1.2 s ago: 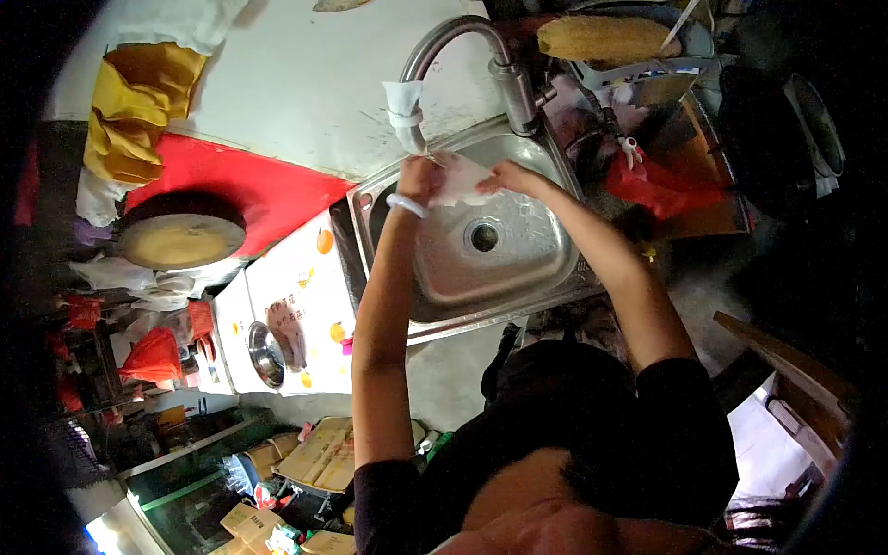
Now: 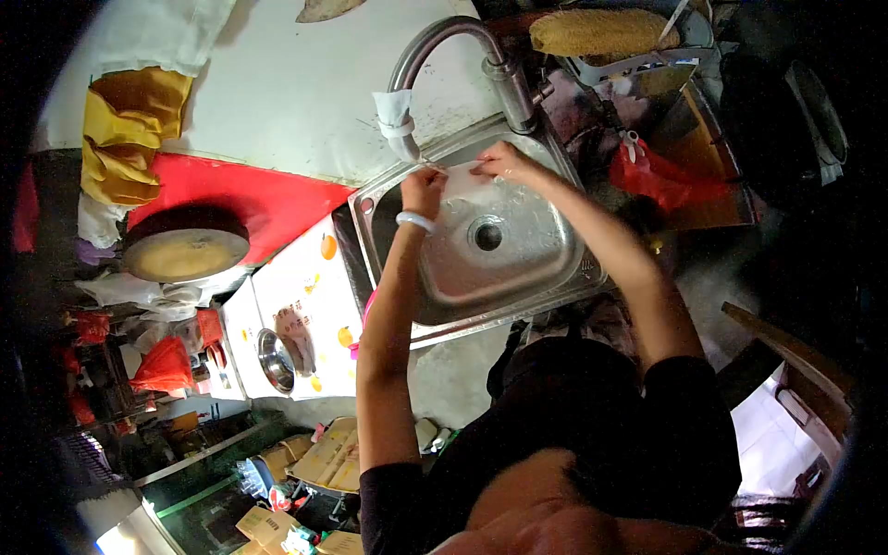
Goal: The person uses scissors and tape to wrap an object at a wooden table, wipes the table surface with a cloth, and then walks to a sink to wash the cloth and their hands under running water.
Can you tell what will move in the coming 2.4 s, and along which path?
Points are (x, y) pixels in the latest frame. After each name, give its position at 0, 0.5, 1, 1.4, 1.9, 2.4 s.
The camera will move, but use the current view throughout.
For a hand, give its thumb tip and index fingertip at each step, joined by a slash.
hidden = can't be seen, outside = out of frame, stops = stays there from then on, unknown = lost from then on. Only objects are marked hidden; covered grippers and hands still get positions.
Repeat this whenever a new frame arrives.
small white cloth: (463, 178) (443, 176) (440, 211) (464, 169) (471, 188) (478, 208)
left hand: (449, 175)/(444, 174) (438, 190)/(436, 182) (431, 180)/(450, 172) (458, 163)/(467, 164) (446, 168)/(446, 180) (474, 218)/(470, 197)
right hand: (470, 174)/(470, 171) (444, 182)/(450, 176) (426, 195)/(431, 186) (508, 129)/(515, 130) (557, 113)/(558, 98) (472, 186)/(461, 192)

